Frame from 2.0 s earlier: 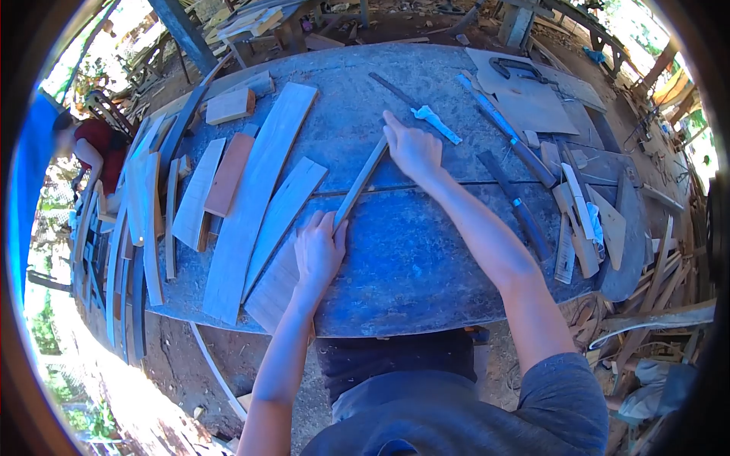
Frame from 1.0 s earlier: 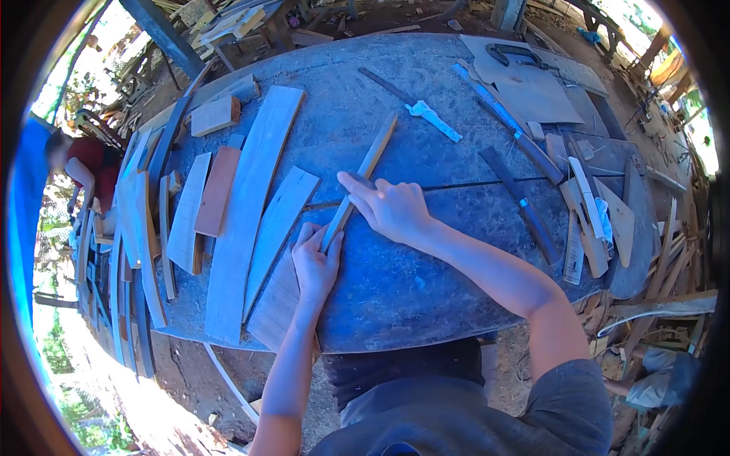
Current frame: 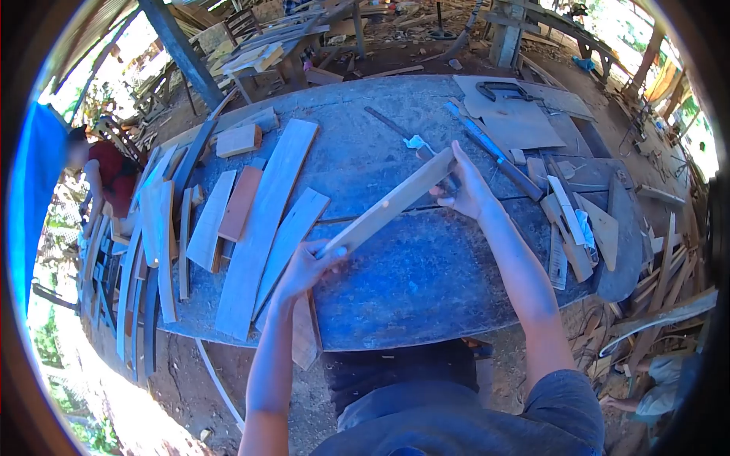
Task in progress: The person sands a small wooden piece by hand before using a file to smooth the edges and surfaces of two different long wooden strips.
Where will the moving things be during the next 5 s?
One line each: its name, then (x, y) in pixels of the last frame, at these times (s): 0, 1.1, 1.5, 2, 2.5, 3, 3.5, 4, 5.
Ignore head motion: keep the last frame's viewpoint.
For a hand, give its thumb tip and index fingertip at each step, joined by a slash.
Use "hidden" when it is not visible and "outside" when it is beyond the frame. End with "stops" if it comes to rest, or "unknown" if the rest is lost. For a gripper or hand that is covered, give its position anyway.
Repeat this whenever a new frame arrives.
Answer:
small pale wooden slat: (388, 205) (376, 241) (361, 238) (351, 207) (356, 207) (356, 208) (362, 197) (359, 194) (378, 244)
dark piece of sandpaper: (449, 182) (443, 247) (434, 257) (432, 253) (386, 165) hidden hidden hidden hidden
left hand: (343, 249)/(346, 256) (369, 231)/(383, 229) (373, 245)/(370, 233) (340, 248)/(329, 235) (339, 246)/(334, 232) (337, 243)/(331, 232) (335, 241)/(330, 230) (335, 240)/(332, 231) (319, 249)/(319, 220)
right hand: (450, 143)/(423, 157) (437, 264)/(443, 228) (434, 270)/(438, 242) (432, 270)/(439, 238) (378, 174)/(377, 150) (378, 171)/(378, 151) (366, 195)/(362, 174) (436, 210)/(433, 188) (456, 262)/(439, 238)

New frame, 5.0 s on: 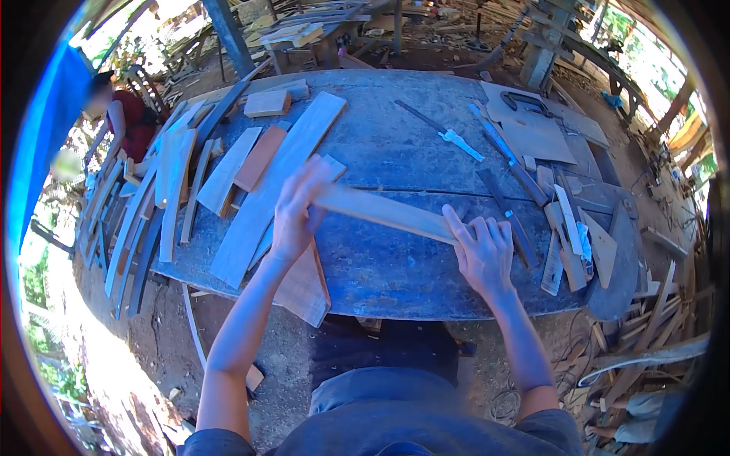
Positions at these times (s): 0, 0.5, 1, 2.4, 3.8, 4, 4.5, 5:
small pale wooden slat: (386, 212) (384, 232) (360, 235) (227, 187) stops
wide angle-cut wooden board: (302, 283) (302, 283) (302, 283) (287, 254) (215, 186) stops
thick wide pale wooden block: (168, 165) (168, 165) (168, 165) (168, 165) (168, 165) (168, 165) (168, 165) (176, 179)
medium curved pale wooden rail: (175, 199) (175, 199) (175, 199) (175, 199) (175, 199) (175, 199) (175, 199) (185, 176)
left hand: (331, 203)/(337, 171) (344, 228)/(348, 222) (336, 214)/(358, 215) (295, 306)/(305, 269) (213, 161)/(218, 153) (210, 160)/(220, 146) (210, 153)/(220, 130) (179, 228)/(166, 198)
right hand: (457, 241)/(445, 211) (442, 273)/(431, 239) (399, 299)/(398, 269) (427, 277)/(430, 259) (440, 269)/(455, 250) (440, 270)/(454, 252) (441, 268)/(454, 251) (428, 272)/(451, 258)

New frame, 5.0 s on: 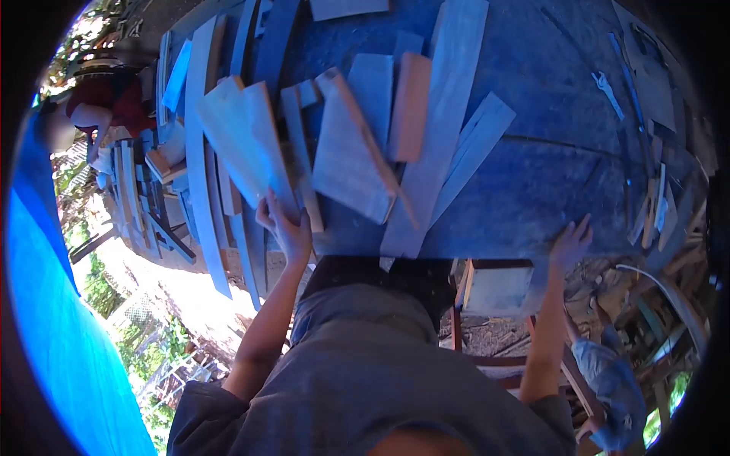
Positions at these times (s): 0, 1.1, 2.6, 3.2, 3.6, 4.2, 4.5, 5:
thick wide pale wooden block: (234, 137) (275, 120) (380, 131) (360, 141) (345, 143) (348, 142) (352, 140) (357, 118)
medium curved pale wooden rail: (271, 148) (319, 204) stops
pinkish wooden slat: (227, 182) (227, 182) (231, 130) (285, 118) (288, 137) stops
short tan wooden slat: hidden hidden (257, 136) (304, 152) stops
left hand: (301, 212)/(264, 193) (254, 140)/(229, 138) (253, 150)/(207, 127) (282, 167)/(278, 128) (62, 378)/(83, 378) (106, 366)/(126, 317) (125, 360)/(139, 297) (114, 317)/(115, 232)
right hand: (569, 222)/(585, 211) (394, 233)/(400, 206) (391, 182)/(426, 153) (383, 205)/(405, 172) (350, 189)/(356, 150) (350, 185)/(358, 147) (354, 187)/(363, 148) (352, 187)/(356, 150)

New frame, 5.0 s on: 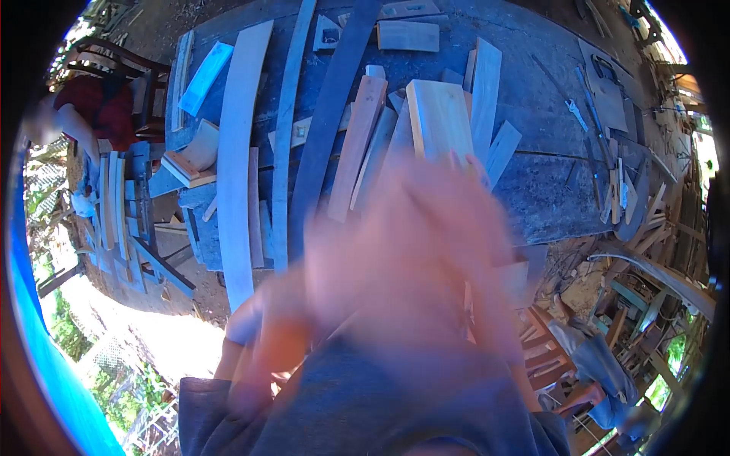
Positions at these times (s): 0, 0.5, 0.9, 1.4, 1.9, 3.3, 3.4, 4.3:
long curved reddish wooden strip: (283, 137) (283, 139) (278, 150) (279, 132) (471, 200) (615, 153) (597, 150) (577, 160)
thick wide pale wooden block: (440, 131) (440, 148) (440, 149) (442, 145) (457, 149) stops
left hand: (304, 295)/(312, 164) (286, 188)/(272, 167) (275, 181)/(275, 169) (286, 205)/(268, 195) (274, 233)/(275, 210) (552, 256)/(565, 235) (555, 249)/(565, 226) (550, 206)/(535, 203)
right hand: (445, 182)/(455, 153) (441, 183)/(446, 158) (443, 183)/(448, 159) (444, 186)/(451, 160) (537, 201)/(569, 175) (613, 150)/(597, 150) (595, 147)/(579, 150) (608, 117)/(596, 113)

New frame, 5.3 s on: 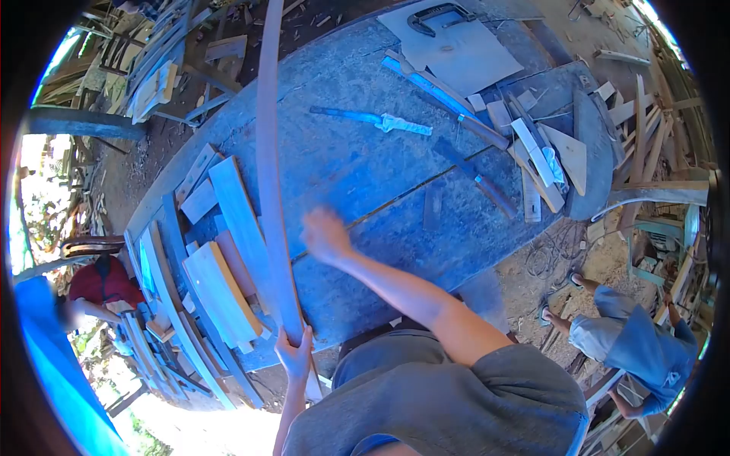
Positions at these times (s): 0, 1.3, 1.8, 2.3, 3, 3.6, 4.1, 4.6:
metal file with white wrapped handle: (374, 120) (481, 181) (471, 177) (465, 188) (401, 205) (406, 212) (436, 213) (439, 214)
long curved reddish wooden strip: (270, 182) (345, 198) (342, 206) (344, 208) (347, 223) (352, 195) (271, 295) (142, 449)
left hand: (307, 327)/(301, 331) (333, 362)/(317, 357) (333, 363)/(318, 362) (335, 369)/(322, 367) (316, 366)/(307, 361) (339, 290)/(321, 278) (305, 346)/(303, 342) unknown
right hand: (306, 231)/(310, 223) (488, 203)/(500, 194) (476, 203)/(484, 187) (470, 214)/(477, 195) (412, 231)/(414, 208) (415, 239)/(417, 218) (442, 244)/(447, 223) (443, 248)/(450, 227)

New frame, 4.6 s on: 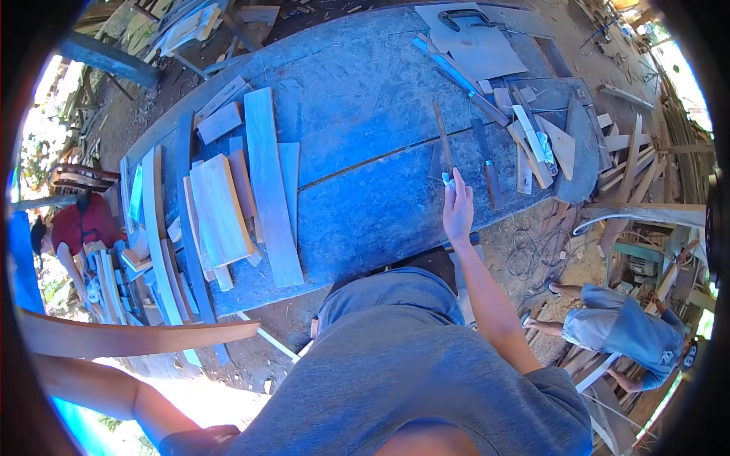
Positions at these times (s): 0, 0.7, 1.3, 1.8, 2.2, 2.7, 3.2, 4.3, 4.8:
metal file with white wrapped handle: (447, 157) (442, 151) (453, 172) (466, 160) (374, 138) (365, 151) (379, 132) (379, 134) (394, 136)
long curved reddish wooden strip: (80, 339) (154, 218) (85, 199) (135, 204) (209, 231) (222, 242) (201, 218) (197, 187) (197, 173)
right hand: (448, 187)/(456, 169) (447, 183)/(451, 165) (456, 196)/(462, 180) (466, 187)/(472, 169) (385, 178)/(385, 150) (386, 185)/(381, 159) (385, 162)/(380, 146) (389, 159)/(386, 144) (395, 155)/(393, 139)

